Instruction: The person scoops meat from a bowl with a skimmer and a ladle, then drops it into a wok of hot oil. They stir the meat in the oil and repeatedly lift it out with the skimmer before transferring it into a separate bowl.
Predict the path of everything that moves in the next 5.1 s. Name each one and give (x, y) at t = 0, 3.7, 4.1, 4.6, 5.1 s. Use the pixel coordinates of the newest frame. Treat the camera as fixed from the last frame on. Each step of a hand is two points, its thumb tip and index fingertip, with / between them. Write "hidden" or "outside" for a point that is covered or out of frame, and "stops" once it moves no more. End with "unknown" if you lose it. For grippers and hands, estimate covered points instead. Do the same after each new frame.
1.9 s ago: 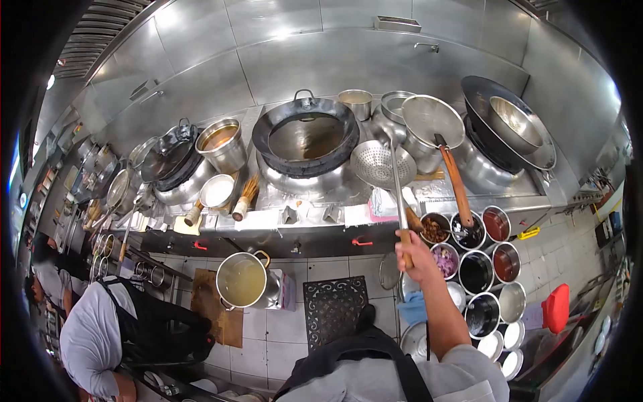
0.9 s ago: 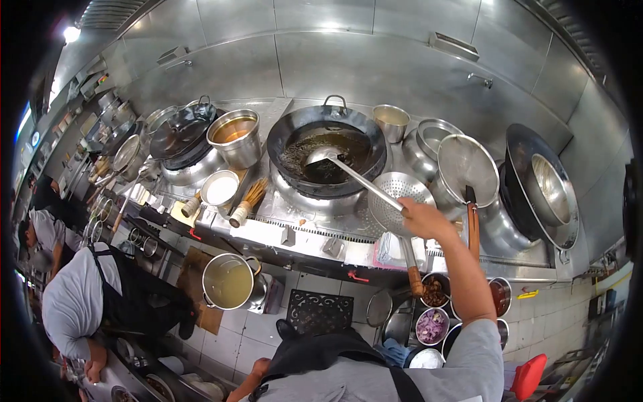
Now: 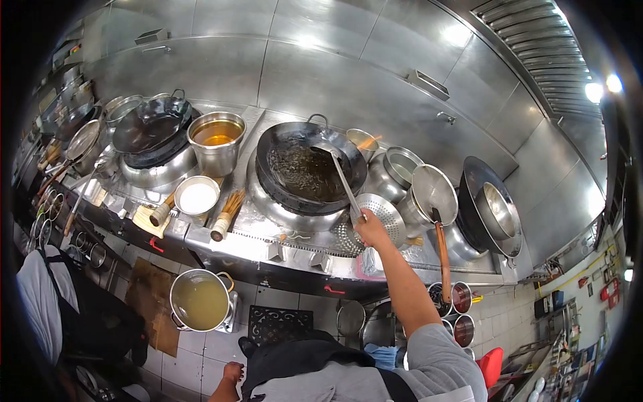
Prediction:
long steel ladle with wooden grip: (344, 181) (363, 258) (404, 249) (477, 238) (378, 198)
perforated steel skimmer with wooden grip: (376, 227) (376, 227) (376, 227) (388, 223) (265, 282)
left hand: (247, 365)/(246, 365) (291, 354)/(287, 353) (386, 294)/(386, 297) (401, 266)/(398, 266) outside/(294, 394)
right hand: (354, 226)/(360, 209) (360, 299)/(350, 306) (410, 298)/(405, 293) (443, 320)/(450, 306) (379, 319)/(375, 301)

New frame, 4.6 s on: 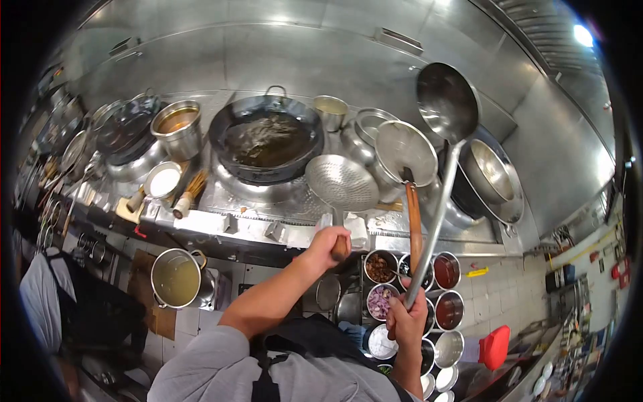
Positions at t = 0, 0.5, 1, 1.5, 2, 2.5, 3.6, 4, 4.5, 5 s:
long steel ladle with wooden grip: (443, 196) (288, 172) (95, 367) hidden outside hidden hidden hidden hidden hidden
perforated steel skimmer with wooden grip: (342, 186) (195, 239) hidden hidden hidden hidden hidden hidden hidden hidden
left hand: (348, 232)/(346, 233) (230, 385)/(213, 362) unknown
right hand: (391, 299)/(403, 282) (303, 292)/(301, 271) (182, 399)/(166, 386) outside outside outside outside unknown

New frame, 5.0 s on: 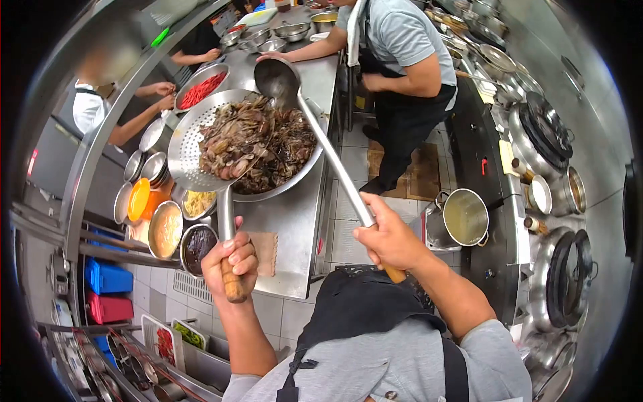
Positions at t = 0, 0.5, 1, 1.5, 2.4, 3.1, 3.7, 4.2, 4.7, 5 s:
long steel ladle with wooden grip: (327, 149) (304, 165) (404, 202) (515, 306) (499, 304) (532, 292) (484, 379) (451, 376) (455, 348) (455, 348)
perforated steel skimmer with wooden grip: (221, 145) (219, 155) (306, 148) (523, 216) (535, 239) (560, 195) (559, 235) (563, 279) (580, 284) (582, 272)
portion of chopped meat: (237, 141) (233, 151) (322, 151) (519, 221) (529, 256) (564, 210) (564, 264) (563, 299) (579, 295) (581, 283)
red valve lever: hidden hidden (487, 334) (487, 334) (487, 334) (487, 334) (487, 334) (487, 334) (420, 317) (423, 314)
left hand: (227, 243)/(242, 217) (228, 246)/(241, 224) (277, 296)/(296, 258) (424, 282)/(444, 268) (470, 244)/(476, 246) (500, 199)/(502, 198) (495, 229)/(501, 238) (502, 256)/(507, 267) (520, 249)/(524, 266) (521, 242)/(525, 259)
right hand: (357, 234)/(356, 202) (362, 262)/(357, 219) (436, 294)/(426, 266) (468, 373)/(471, 347) (412, 349)/(446, 351) (469, 303)/(494, 315) (402, 378)/(429, 387) (397, 373)/(410, 383) (407, 334)/(414, 337) (410, 331)/(413, 335)

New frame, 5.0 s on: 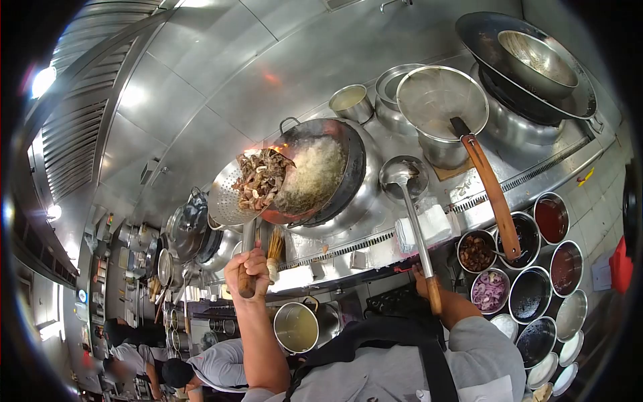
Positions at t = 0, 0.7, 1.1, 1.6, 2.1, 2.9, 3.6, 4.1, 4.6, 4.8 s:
long steel ladle with wooden grip: (414, 223) (402, 225) (339, 192) (293, 216) (319, 201) (360, 198) (290, 225) (282, 220) (296, 211) (299, 199)
perforated steel skimmer with wooden grip: (247, 191) (245, 196) (244, 200) (246, 203) (243, 205) (232, 201) (234, 203) (230, 206) stops
portion of chopped meat: (262, 179) (255, 186) (256, 192) (259, 199) (257, 198) (246, 193) (251, 199) (250, 204) (246, 197) (245, 197)
red valve lever: (404, 268) (391, 273) stops
left hand: (244, 255)/(258, 243) (255, 250)/(262, 242) (264, 249)/(264, 244) (266, 253)/(268, 247) (261, 254)/(262, 249) (247, 248)/(252, 243) (253, 251)/(255, 246) (251, 254)/(252, 250) (246, 250)/(247, 244) (244, 250)/(247, 244)
right hand: (417, 275)/(423, 268) (418, 275)/(419, 270) (377, 298)/(381, 267) (335, 274)/(338, 250) (362, 273)/(361, 244) (390, 282)/(398, 251) (339, 279)/(338, 252) (329, 272)/(328, 246) (342, 274)/(343, 245) (347, 271)/(349, 240)

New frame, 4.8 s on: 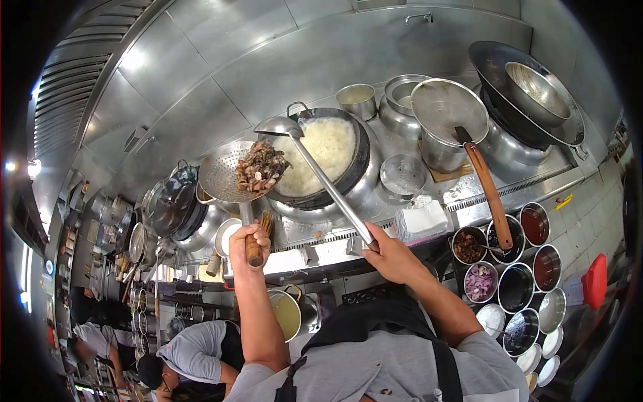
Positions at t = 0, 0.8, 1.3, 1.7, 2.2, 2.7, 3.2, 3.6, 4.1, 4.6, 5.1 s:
long steel ladle with wooden grip: (321, 178) (296, 179) (300, 178) (299, 188) (294, 185) (314, 182) (350, 175) (352, 164) (385, 180) (417, 225) (417, 225)
perforated steel skimmer with wooden grip: (239, 174) (245, 170) (240, 170) (241, 169) (233, 169) (229, 166) (244, 166) (251, 144) (239, 156) (246, 156) (223, 169)
portion of chopped meat: (261, 169) (266, 167) (262, 169) (261, 173) (256, 171) (254, 168) (277, 173) (302, 178) stops
left hand: (253, 226)/(255, 220) (260, 217)/(260, 215) (257, 218)/(255, 216) (258, 218)/(257, 216) (255, 216)/(253, 218) (253, 215)/(252, 216) (267, 221)/(262, 219) (278, 211)/(270, 206) (262, 221)/(257, 217) (259, 227)/(265, 214) (258, 229)/(258, 225)
right hand: (366, 253)/(368, 224) (334, 227)/(334, 206) (337, 231)/(338, 208) (345, 247)/(343, 224) (328, 229)/(329, 206) (349, 242)/(351, 214) (382, 249)/(385, 219) (382, 247)/(387, 217) (398, 265)/(410, 235) (419, 260)/(420, 260) (396, 261)/(396, 265)

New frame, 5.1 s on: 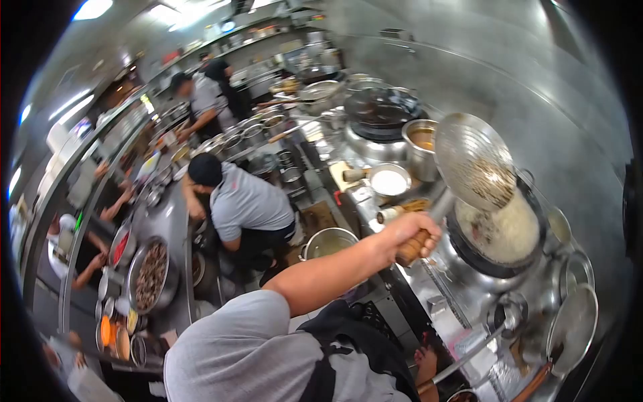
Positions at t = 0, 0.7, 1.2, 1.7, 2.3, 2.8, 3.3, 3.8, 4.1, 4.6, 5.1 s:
long steel ladle with wooden grip: (470, 354) (470, 354) (470, 354) (487, 350) (514, 313) (499, 277) (498, 256) (506, 247) (510, 256) (503, 274) (486, 249)
perforated steel skimmer with wooden grip: (473, 164) (481, 169) (486, 172) (473, 168) (478, 159) (466, 148) (466, 152) (467, 156) (466, 156) (461, 155) (457, 151)
left hand: (437, 229)/(439, 226) (433, 236)/(436, 227) (429, 229)/(438, 222) (423, 231)/(425, 219) (420, 219)/(427, 206) (416, 217)/(420, 202) (414, 221)/(416, 208) (413, 221)/(416, 210) (412, 219)/(415, 209) (409, 217)/(412, 208) (407, 216)/(411, 205)
right hand: (429, 344)/(424, 344) (427, 347)/(421, 349) (430, 350)/(424, 352) (433, 387)/(436, 384) (505, 378)/(521, 354) (492, 337)/(504, 317) (491, 307)/(499, 288) (499, 289)/(506, 274) (501, 301)/(510, 286) (485, 320)/(499, 308) (470, 284)/(477, 278)

